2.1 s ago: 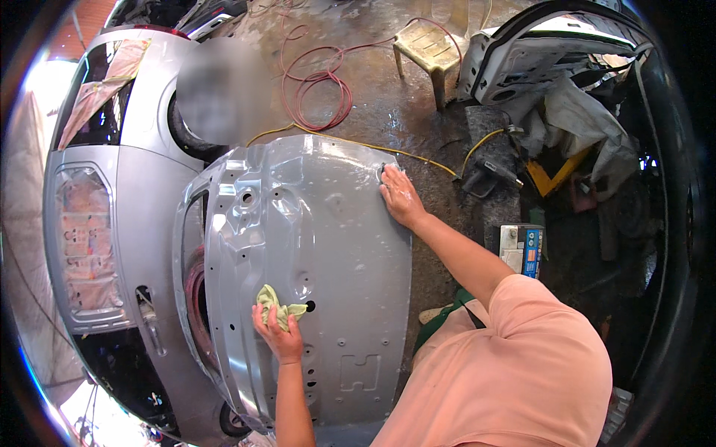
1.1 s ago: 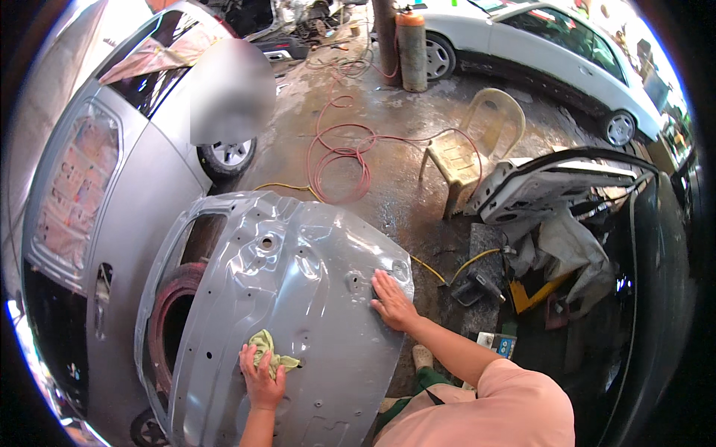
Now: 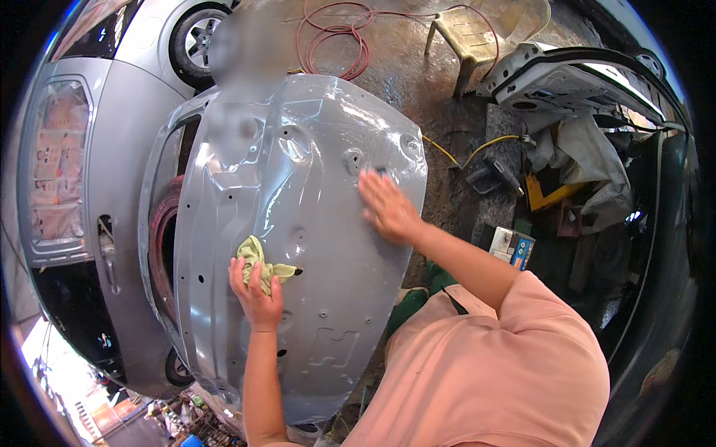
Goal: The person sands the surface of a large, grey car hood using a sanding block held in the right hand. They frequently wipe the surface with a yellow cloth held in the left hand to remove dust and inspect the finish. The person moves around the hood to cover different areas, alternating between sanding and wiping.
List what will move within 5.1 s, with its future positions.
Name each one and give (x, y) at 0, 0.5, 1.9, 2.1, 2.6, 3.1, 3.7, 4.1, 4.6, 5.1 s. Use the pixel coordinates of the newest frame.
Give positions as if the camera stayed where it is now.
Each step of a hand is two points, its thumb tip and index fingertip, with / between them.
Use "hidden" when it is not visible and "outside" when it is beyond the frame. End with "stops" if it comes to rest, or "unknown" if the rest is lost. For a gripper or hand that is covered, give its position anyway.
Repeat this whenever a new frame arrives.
black sandpaper pad: (377, 175) (384, 209) (371, 234) (387, 163) (378, 154) (382, 143) (377, 144) (373, 172) stops
left hand: (274, 277)/(257, 263) (277, 275)/(260, 262) (314, 291)/(304, 285) (242, 315)/(225, 317) (238, 314)/(210, 323) stops
right hand: (367, 213)/(364, 182) (370, 243)/(366, 218) (368, 229)/(365, 219) (374, 162)/(380, 157) (371, 155)/(385, 150) (372, 147)/(383, 143) (367, 152)/(372, 143) (368, 168)/(374, 165) (366, 166)/(373, 164) (371, 174)/(377, 166)

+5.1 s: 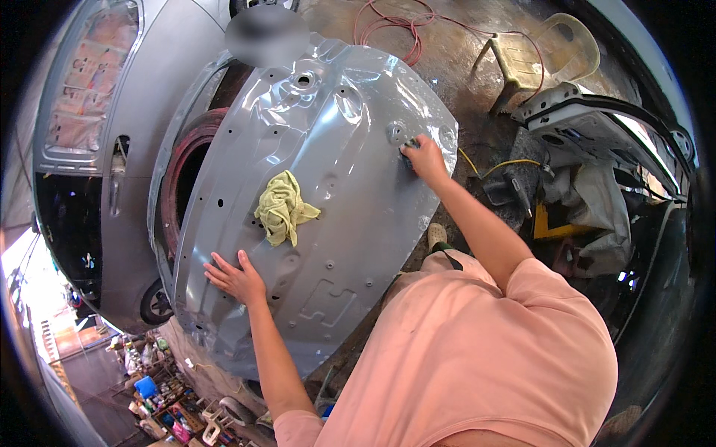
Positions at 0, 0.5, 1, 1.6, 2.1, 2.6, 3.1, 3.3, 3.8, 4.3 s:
black sandpaper pad: (409, 150) (391, 120) (421, 160) (452, 133) (456, 126) (464, 136) (464, 130) (458, 144) (447, 188) (391, 283)
right hand: (403, 151)/(410, 146) (390, 130)/(395, 121) (417, 155)/(423, 149) (444, 127)/(449, 125) (447, 121)/(455, 119) (453, 137)/(466, 133) (455, 126)/(463, 127) (452, 141)/(461, 141) (441, 181)/(451, 179) (385, 275)/(394, 277)

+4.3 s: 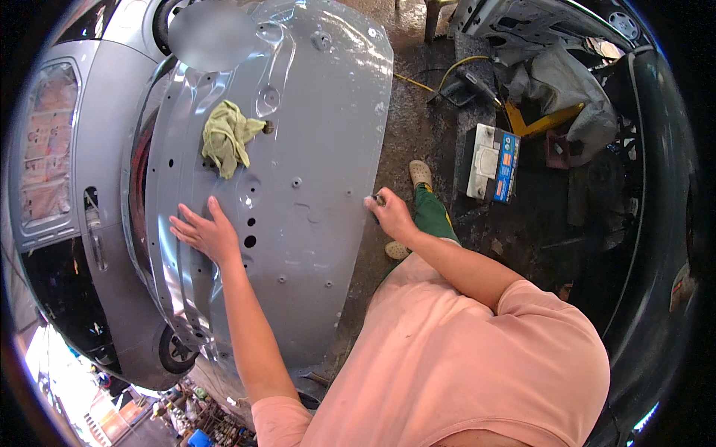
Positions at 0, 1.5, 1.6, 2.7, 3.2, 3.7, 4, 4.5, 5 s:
black sandpaper pad: (378, 201) (359, 175) (361, 177) (364, 267) (371, 241) (363, 200) (350, 206) (323, 237) (329, 262)
right hand: (368, 193)/(380, 195) (351, 177)/(365, 175) (353, 178)/(366, 177) (351, 266)/(357, 264) (358, 243)/(361, 240) (356, 208)/(365, 198) (347, 211)/(347, 201) (319, 236)/(322, 232) (325, 259)/(326, 255)

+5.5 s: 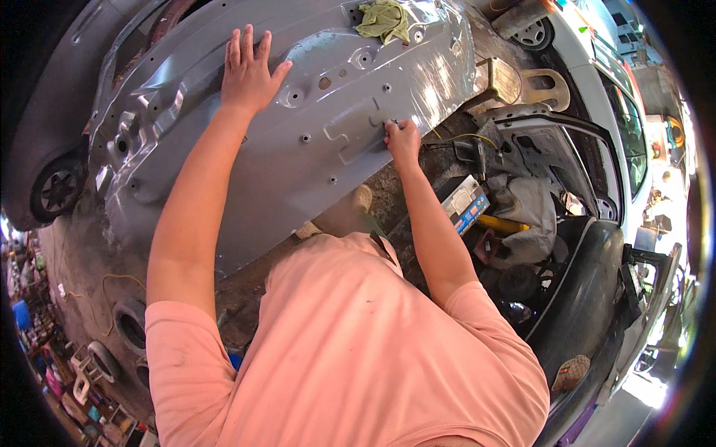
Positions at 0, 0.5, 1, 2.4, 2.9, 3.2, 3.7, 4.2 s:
black sandpaper pad: (395, 127) (391, 132) (392, 122) (351, 155) (356, 147) (359, 136) (342, 137) (387, 97)
right hand: (386, 124)/(391, 129) (385, 132)/(392, 131) (394, 125)/(394, 120) (349, 161)/(353, 155) (352, 148)/(359, 146) (355, 135)/(361, 131) (337, 139)/(341, 131) (379, 99)/(384, 100)

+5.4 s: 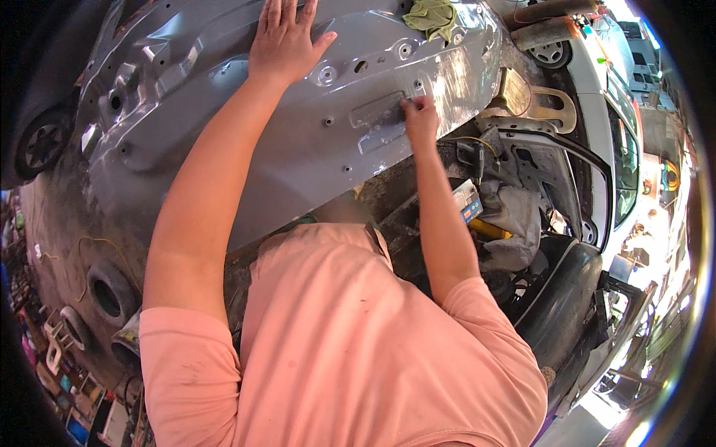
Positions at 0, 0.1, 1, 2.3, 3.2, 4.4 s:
yellow cloth: (432, 17) (432, 17) (432, 17) (432, 17) (280, 122) (362, 8)
black sandpaper pad: (409, 105) (380, 121) (327, 157) (409, 137) (293, 153) (193, 217)
left hand: (328, 36)/outside (327, 37)/outside (326, 164)/(306, 147) (388, 151)/(377, 132) (312, 148)/(280, 149) (209, 177)/(182, 197)
right hand: (398, 105)/(406, 106) (385, 114)/(392, 114) (324, 138)/(322, 141) (419, 94)/(409, 101) (258, 109)/(244, 94) (357, 6)/outside

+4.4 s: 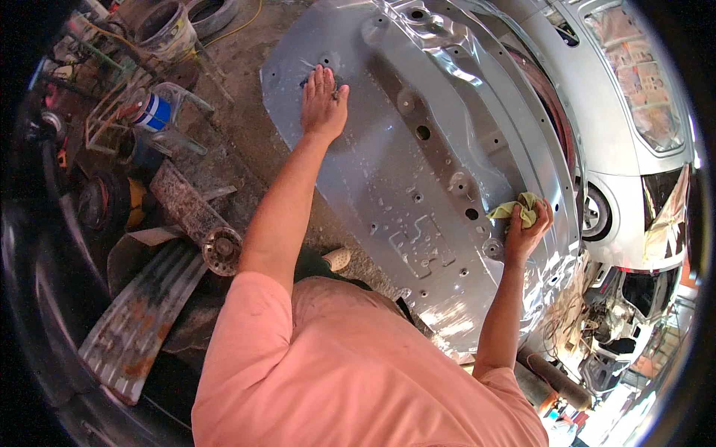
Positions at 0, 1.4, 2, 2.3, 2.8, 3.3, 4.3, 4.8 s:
black sandpaper pad: (319, 85) (292, 90) (397, 136) (380, 98) (441, 152) (391, 62) hidden hidden
left hand: (357, 101)/(338, 75) (324, 95)/(299, 83) (431, 150)/(408, 119) (413, 118)/(389, 89) (460, 185)/(461, 145) (419, 82)/(406, 54) (373, 28)/(379, 10) (368, 14)/(372, 4)
right hand: (518, 207)/(539, 203) (521, 208)/(540, 203) (517, 209)/(539, 205) (516, 205)/(538, 200) (516, 208)/(537, 204) (513, 208)/(535, 204) (519, 214)/(540, 225) (519, 214)/(537, 222)

